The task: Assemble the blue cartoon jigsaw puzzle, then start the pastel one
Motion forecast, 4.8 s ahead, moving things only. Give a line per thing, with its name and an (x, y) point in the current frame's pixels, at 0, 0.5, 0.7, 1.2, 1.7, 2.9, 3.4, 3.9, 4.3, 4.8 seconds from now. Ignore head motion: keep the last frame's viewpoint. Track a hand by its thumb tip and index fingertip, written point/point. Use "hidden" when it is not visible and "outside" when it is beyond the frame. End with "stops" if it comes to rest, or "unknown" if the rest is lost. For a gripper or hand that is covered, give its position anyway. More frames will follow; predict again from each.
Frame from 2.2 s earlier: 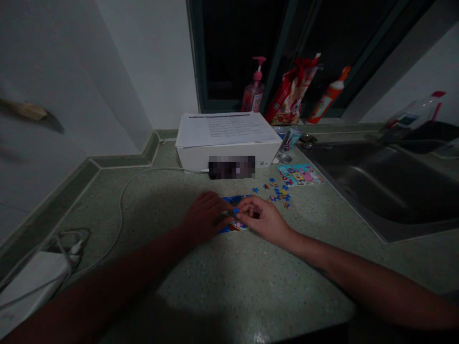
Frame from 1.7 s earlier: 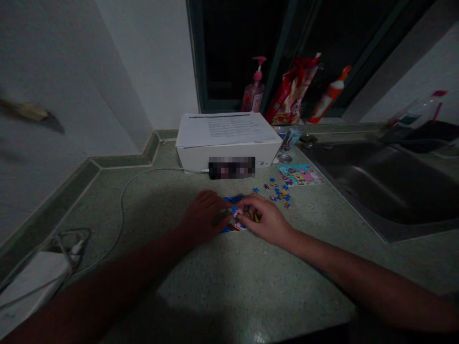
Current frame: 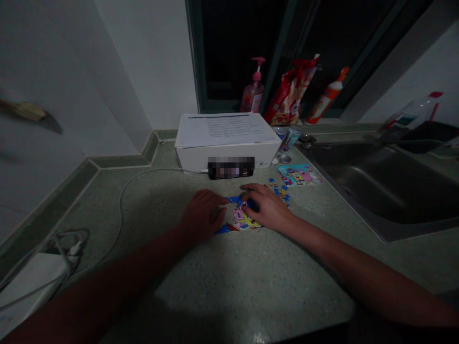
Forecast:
right hand: (244, 206)/(241, 203) (243, 206)/(239, 203) (243, 206)/(239, 203) (244, 206)/(239, 205) (245, 205)/(242, 207) (244, 208)/(239, 209) (255, 198)/(246, 196) (282, 192)/(276, 194) (277, 198)/(272, 198) (277, 198)/(271, 198)

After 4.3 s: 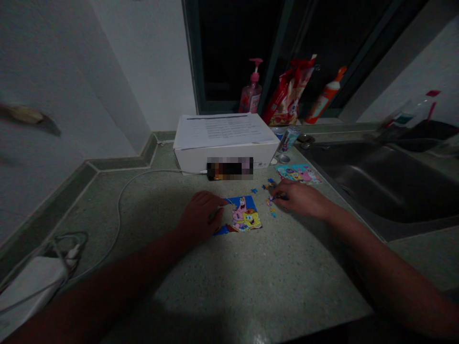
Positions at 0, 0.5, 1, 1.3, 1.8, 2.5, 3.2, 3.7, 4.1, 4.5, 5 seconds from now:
blue and pink jigsaw piece: (273, 198) (272, 199) (273, 199) (270, 199) (237, 214) (233, 215) (234, 213) (233, 210) (233, 210) (241, 208) (234, 210)
left hand: (220, 208)/(227, 207) (220, 208)/(226, 206) (221, 208)/(226, 207) (221, 208)/(226, 207) (231, 218)/(236, 215) (233, 219)/(231, 215) (230, 216)/(230, 211) (229, 214)/(229, 210) (228, 214)/(229, 210) (225, 209)/(226, 205) (229, 212)/(228, 208)
right hand: (276, 198)/(271, 198) (276, 198)/(270, 198) (276, 201)/(276, 202) (269, 203)/(272, 203) (240, 215)/(241, 215) (235, 216)/(237, 216) (238, 216)/(234, 209) (241, 212)/(234, 207) (240, 212)/(233, 208) (249, 204)/(241, 203) (240, 210)/(235, 206)

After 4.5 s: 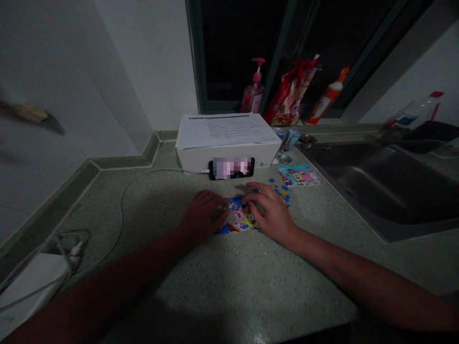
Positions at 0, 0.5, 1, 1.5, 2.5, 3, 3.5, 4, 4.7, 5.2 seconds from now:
right hand: (251, 203)/(242, 202) (241, 210)/(237, 206) (242, 211)/(240, 213) (242, 212)/(239, 213) (243, 207)/(239, 202) stops

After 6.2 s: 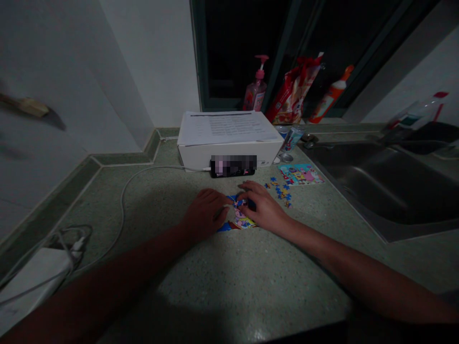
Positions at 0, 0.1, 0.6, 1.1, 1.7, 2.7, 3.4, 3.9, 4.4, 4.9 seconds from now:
right hand: (241, 206)/(237, 201) (241, 206)/(237, 201) (242, 205)/(237, 201) (244, 204)/(241, 204) (244, 205)/(241, 204) (244, 204)/(241, 205) (244, 205)/(242, 207) (241, 209)/(238, 212) (239, 212)/(237, 216) (239, 211)/(231, 207)

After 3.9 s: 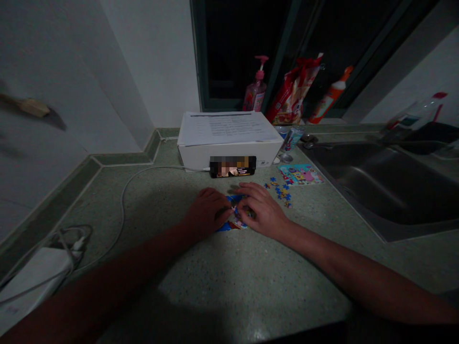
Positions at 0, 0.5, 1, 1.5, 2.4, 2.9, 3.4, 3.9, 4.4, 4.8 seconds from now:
left hand: (231, 209)/(230, 211) (229, 209)/(229, 211) (227, 209)/(230, 210) (226, 209)/(231, 201) (224, 206)/(230, 205) (230, 209)/(231, 210) (225, 205)/(228, 207) (225, 206)/(229, 208) stops

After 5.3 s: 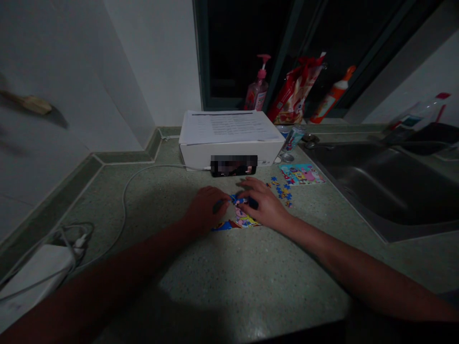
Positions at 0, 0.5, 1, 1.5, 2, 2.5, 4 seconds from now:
left hand: (225, 203)/(230, 202) (228, 208)/(234, 208) (230, 210)/(235, 210) (230, 211)/(236, 210) (228, 208)/(233, 208) (228, 210)/(234, 208) (216, 196)/(223, 197)
right hand: (241, 203)/(238, 199) (242, 204)/(237, 200) (245, 202)/(242, 204) (244, 202)/(240, 204) (244, 203)/(240, 204) (243, 206)/(239, 207) (271, 185)/(265, 184)

